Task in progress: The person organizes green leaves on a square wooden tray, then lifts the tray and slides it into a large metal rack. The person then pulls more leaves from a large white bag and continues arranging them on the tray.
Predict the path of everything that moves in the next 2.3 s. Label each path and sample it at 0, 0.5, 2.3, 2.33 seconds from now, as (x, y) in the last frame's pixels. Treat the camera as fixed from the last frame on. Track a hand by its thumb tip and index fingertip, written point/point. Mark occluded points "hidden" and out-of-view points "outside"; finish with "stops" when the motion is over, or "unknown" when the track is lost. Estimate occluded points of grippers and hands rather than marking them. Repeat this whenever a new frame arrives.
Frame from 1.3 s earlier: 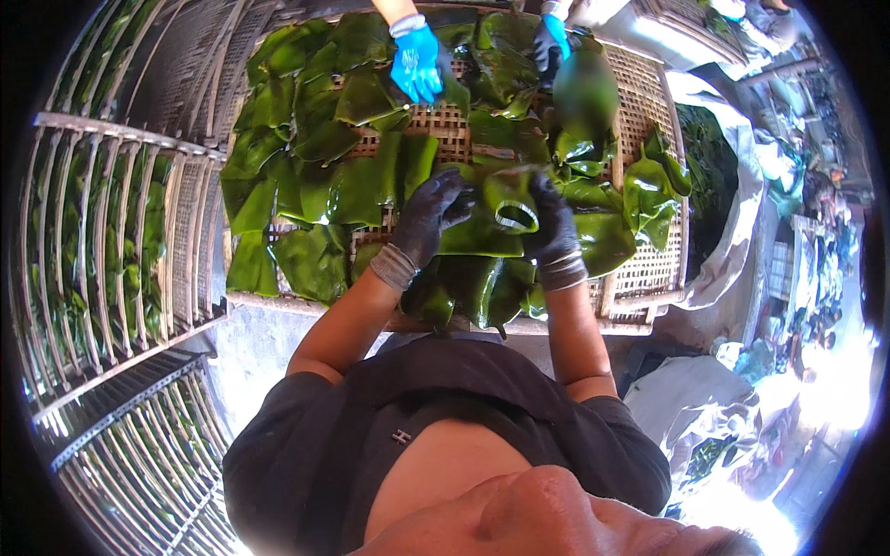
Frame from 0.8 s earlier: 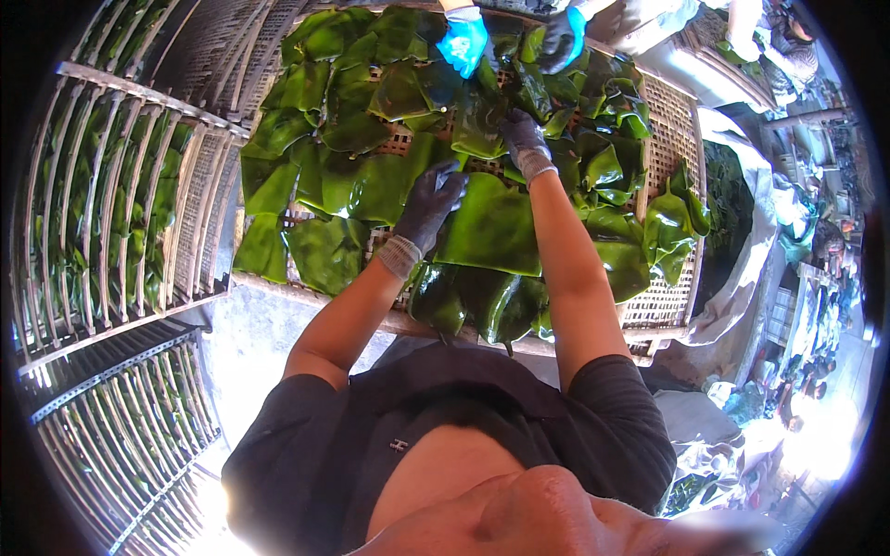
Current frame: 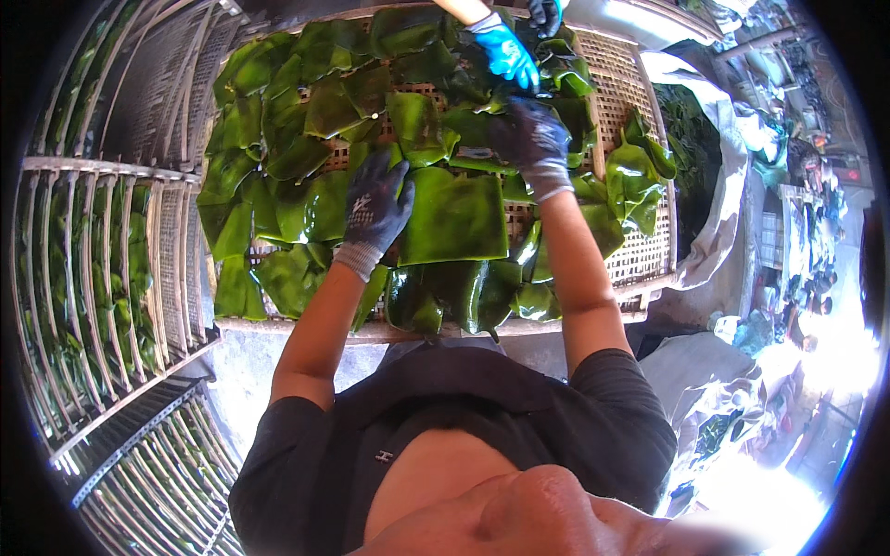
curled glossy green leaf: (631, 178) (603, 122) (562, 130) (562, 130)
left hand: (406, 190)/(401, 176) (463, 184)/(465, 168) (532, 199)/(537, 175) (527, 204)/(535, 179)
right hand: (487, 123)/(506, 100) (636, 122)/(635, 120) (556, 70)/(551, 66) (569, 72)/(564, 66)

